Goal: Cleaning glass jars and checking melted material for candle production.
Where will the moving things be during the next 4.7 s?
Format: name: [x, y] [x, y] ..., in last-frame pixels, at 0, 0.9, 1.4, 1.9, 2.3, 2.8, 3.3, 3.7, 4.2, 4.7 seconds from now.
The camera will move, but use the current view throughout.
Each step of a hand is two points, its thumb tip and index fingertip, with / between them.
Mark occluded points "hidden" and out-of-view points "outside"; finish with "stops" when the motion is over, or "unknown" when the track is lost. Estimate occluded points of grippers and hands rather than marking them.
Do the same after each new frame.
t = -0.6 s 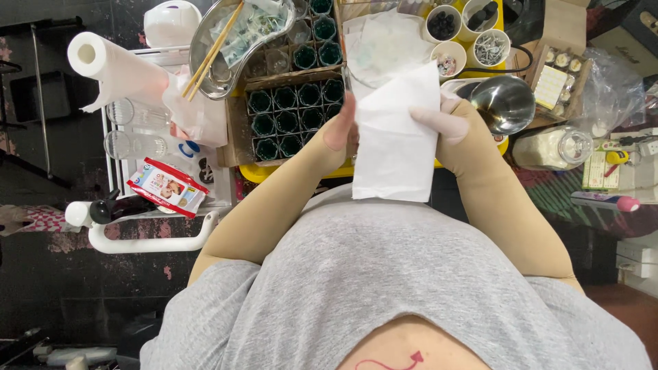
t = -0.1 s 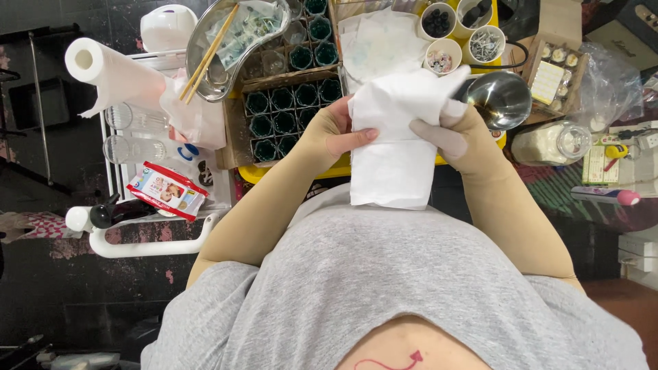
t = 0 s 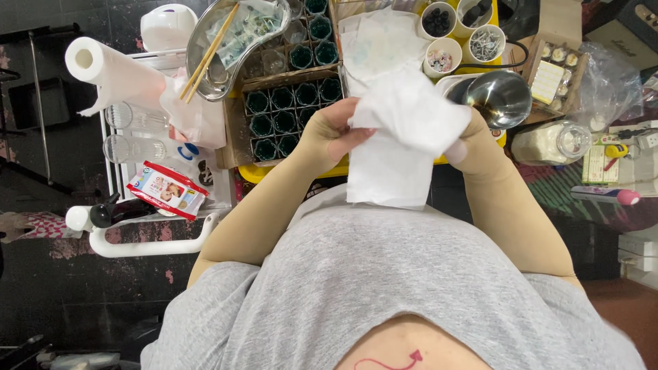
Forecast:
white paper towel sheet: [396, 136] [397, 149] [405, 143] [397, 128] [398, 125] [408, 138] [407, 145] [405, 165] [441, 167] [474, 102]
left hand: [371, 133]/[378, 113] [368, 131]/[375, 135] [352, 124]/[370, 132] [378, 125]/[381, 113] [386, 136]/[391, 90] [377, 128]/[389, 127] [390, 154]/[403, 125] [392, 169]/[407, 153] [420, 158]/[437, 130] [443, 115]/[455, 89]
right hand: [431, 136]/[426, 124] [432, 120]/[418, 120] [440, 117]/[444, 113] [436, 103]/[443, 102] [413, 124]/[398, 98] [416, 144]/[410, 123] [420, 153]/[415, 122] [422, 154]/[418, 135] [454, 177]/[445, 157] [612, 141]/[595, 118]

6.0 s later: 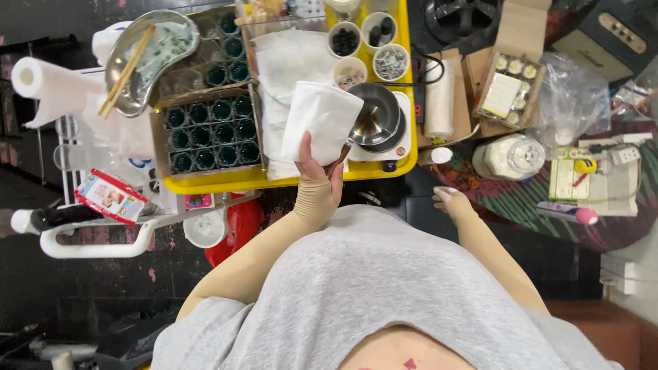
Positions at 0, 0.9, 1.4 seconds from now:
white paper towel sheet: [321, 121] [130, 158] [123, 156]
small steel pot with wooden handle: [371, 115] [161, 120] [176, 111]
left hand: [337, 167]/[304, 135] [177, 169]/[117, 171] [195, 165]/[170, 166]

